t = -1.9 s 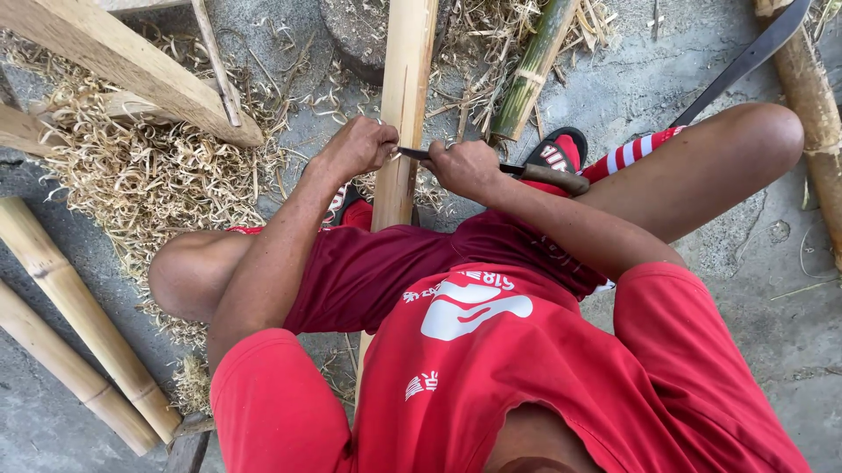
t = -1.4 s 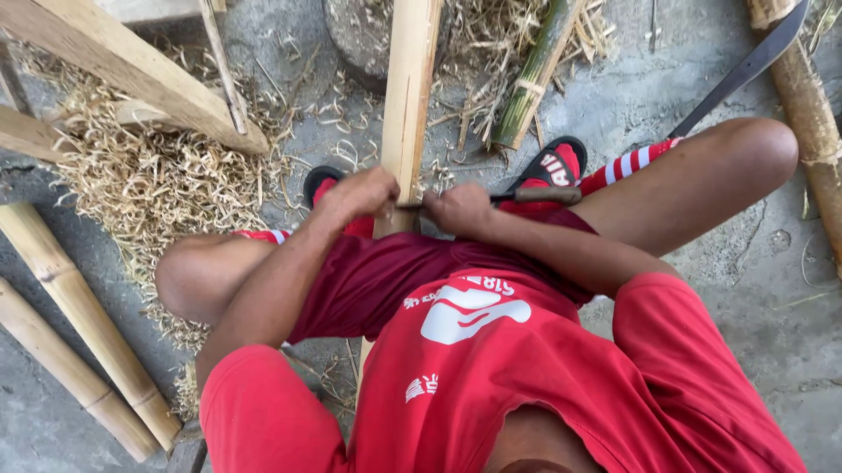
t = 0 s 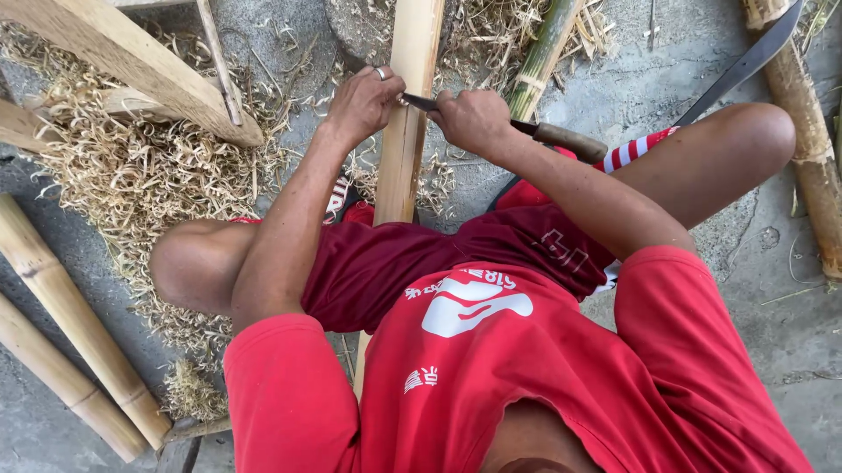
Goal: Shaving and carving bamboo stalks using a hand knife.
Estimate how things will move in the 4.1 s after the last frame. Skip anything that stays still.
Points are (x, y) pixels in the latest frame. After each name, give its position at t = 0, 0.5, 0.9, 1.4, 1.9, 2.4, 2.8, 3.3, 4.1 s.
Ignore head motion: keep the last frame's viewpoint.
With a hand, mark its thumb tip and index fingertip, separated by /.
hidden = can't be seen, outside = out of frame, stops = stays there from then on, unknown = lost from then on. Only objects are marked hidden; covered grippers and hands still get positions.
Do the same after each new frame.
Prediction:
wooden-handled knife: (505, 124) (498, 166) (497, 182) (490, 188) (489, 117) (521, 20) (528, 12) (511, 81) (495, 163)
left hand: (391, 93)/(397, 91) (389, 139)/(390, 141) (381, 167)/(390, 167) (379, 200)/(389, 194) (386, 85)/(390, 89) outside (411, 0)/(404, 0) (401, 65)/(395, 70) (380, 152)/(385, 154)
right hand: (430, 112)/(454, 107) (425, 160)/(448, 155) (423, 182)/(445, 176) (422, 205)/(437, 192) (467, 122)/(470, 118) (470, 17)/(486, 18) (461, 16)/(489, 7) (450, 84)/(478, 71) (441, 167)/(461, 158)

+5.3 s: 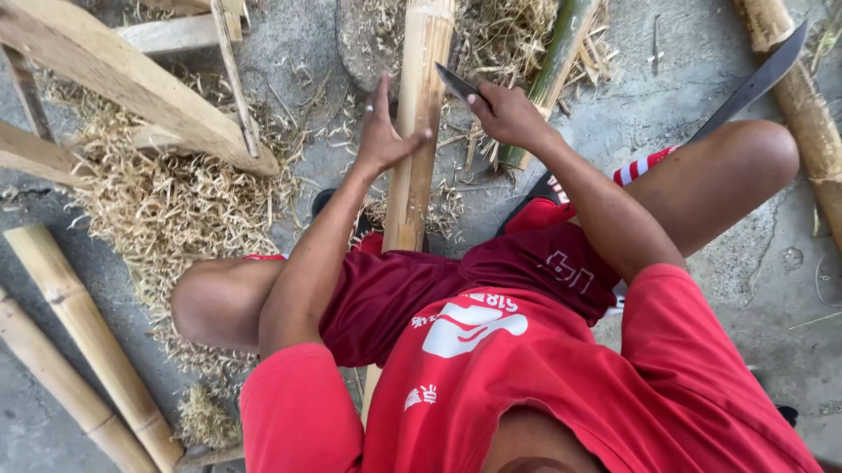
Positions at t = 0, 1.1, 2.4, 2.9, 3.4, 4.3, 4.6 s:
wooden-handled knife: (516, 122) (531, 14) (504, 134) (493, 167) (493, 144) (485, 211) (480, 226)
long pale shaved bamboo stalk: (409, 198) (400, 216) stops
left hand: (432, 142)/(383, 77) outside (402, 116)/(403, 111) (400, 152)/(401, 147) (400, 116)/(398, 126) (383, 202)/(388, 212) (383, 227)/(388, 231)
right hand: (470, 95)/(479, 107) (465, 8)/(481, 3) (443, 133)/(463, 131) (439, 167)/(456, 164) (438, 139)/(459, 142) (430, 217)/(450, 211) (428, 234)/(446, 225)

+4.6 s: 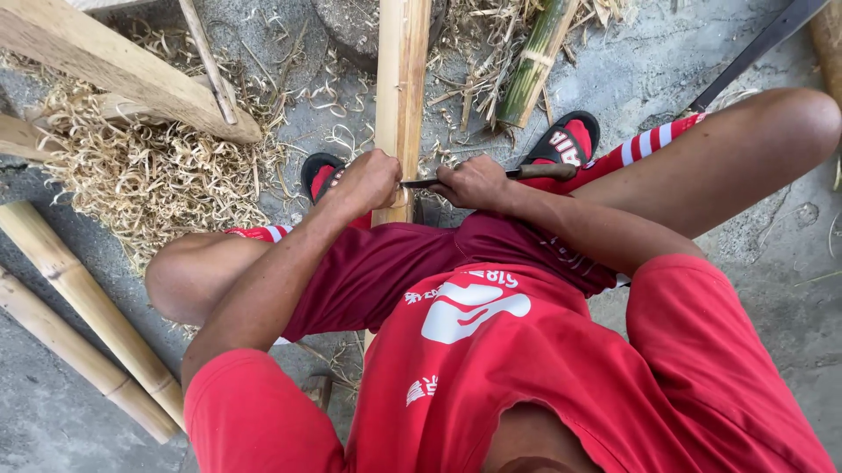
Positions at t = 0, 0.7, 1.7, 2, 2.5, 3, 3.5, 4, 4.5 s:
wooden-handled knife: (489, 179) (544, 61) outside outside outside outside outside (527, 48) (509, 102)
long pale shaved bamboo stalk: (396, 176) (393, 144) (416, 65) stops
left hand: (384, 182)/(390, 186) (413, 119)/(367, 65) outside outside outside unknown
right hand: (433, 188)/(452, 178) (484, 40)/(507, 54) outside outside outside outside outside (447, 46)/(474, 42) (438, 104)/(462, 98)

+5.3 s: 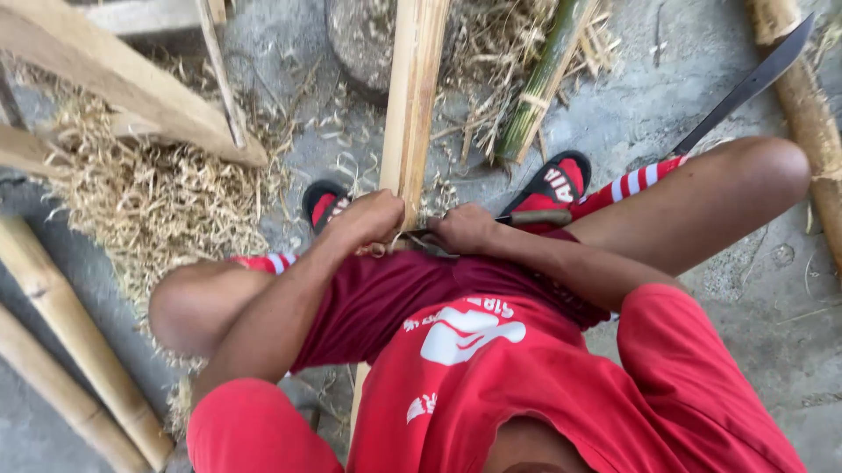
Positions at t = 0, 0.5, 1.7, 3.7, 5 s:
wooden-handled knife: (487, 222) (542, 7) (563, 21) hidden (542, 5)
left hand: (387, 219)/(393, 216) outside (535, 180)/(548, 159) (541, 59)/(546, 58) outside
right hand: (431, 229)/(443, 220) outside/(496, 6) (492, 4)/(518, 8) unknown

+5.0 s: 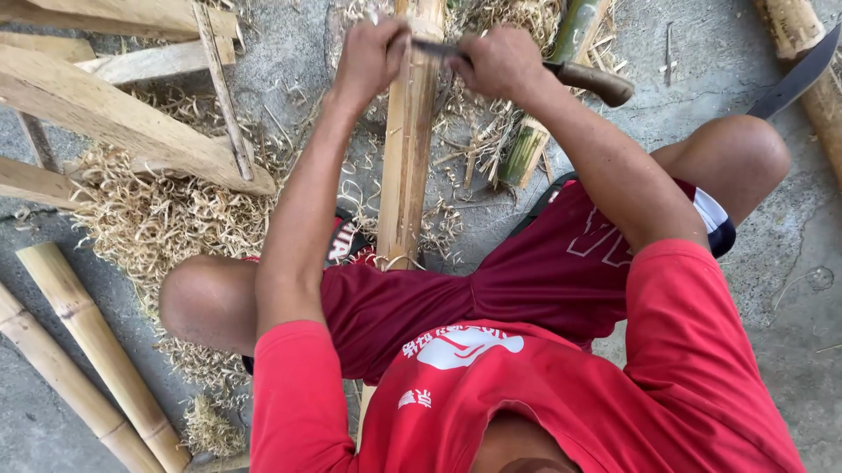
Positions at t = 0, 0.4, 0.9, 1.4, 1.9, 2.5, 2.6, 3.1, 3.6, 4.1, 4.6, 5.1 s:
wooden-handled knife: (521, 66) (529, 57) (534, 41) (530, 42) (529, 47) (531, 68) (528, 83) (522, 113) (514, 143) (503, 184) (494, 212) (491, 234)
left hand: (403, 37)/(405, 45) (416, 19)/(413, 32) (406, 5)/(411, 8) (411, 15)/(407, 19) (398, 15)/(405, 13) (410, 44)/(407, 41) (409, 56)/(405, 56) (403, 89)/(404, 83) (397, 119)/(400, 115) (385, 159)/(396, 155) (385, 195)/(386, 190) (374, 238)/(376, 240)
right hand: (452, 62)/(472, 63) (453, 47)/(474, 44) (453, 34)/(476, 31) (451, 40)/(474, 35) (449, 36)/(470, 24) (452, 63)/(468, 47) (449, 76)/(468, 61) (445, 109)/(464, 96) (439, 138)/(459, 128) (434, 180)/(452, 171) (428, 211)/(447, 205) (420, 247)/(436, 233)

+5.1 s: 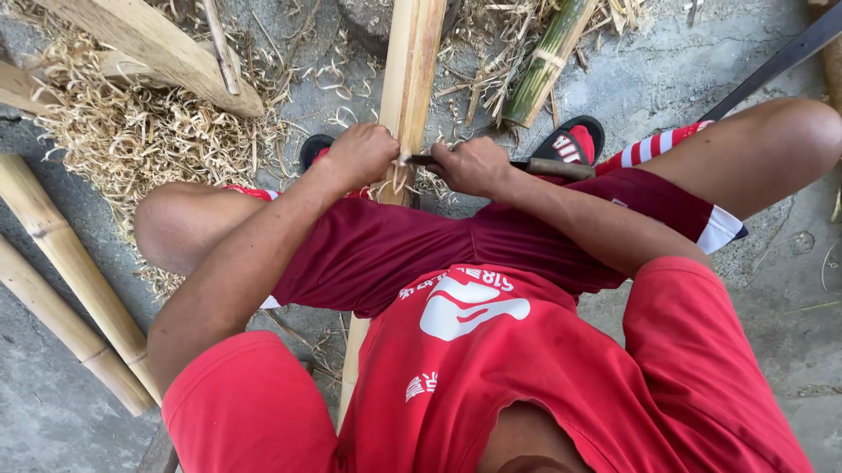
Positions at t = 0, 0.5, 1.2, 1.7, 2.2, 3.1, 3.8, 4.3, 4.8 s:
wooden-handled knife: (503, 164) outside outside outside (543, 7) (518, 94) (499, 161) (503, 151) (552, 59)
left hand: (378, 161)/(380, 164) outside outside outside outside (397, 62)/(395, 64) (369, 149)/(373, 157) (386, 162)/(394, 161) outside
right hand: (427, 173)/(445, 160) outside outside outside outside (443, 86)/(466, 80) (420, 163)/(445, 154) (425, 173)/(439, 163) (487, 22)/(506, 36)

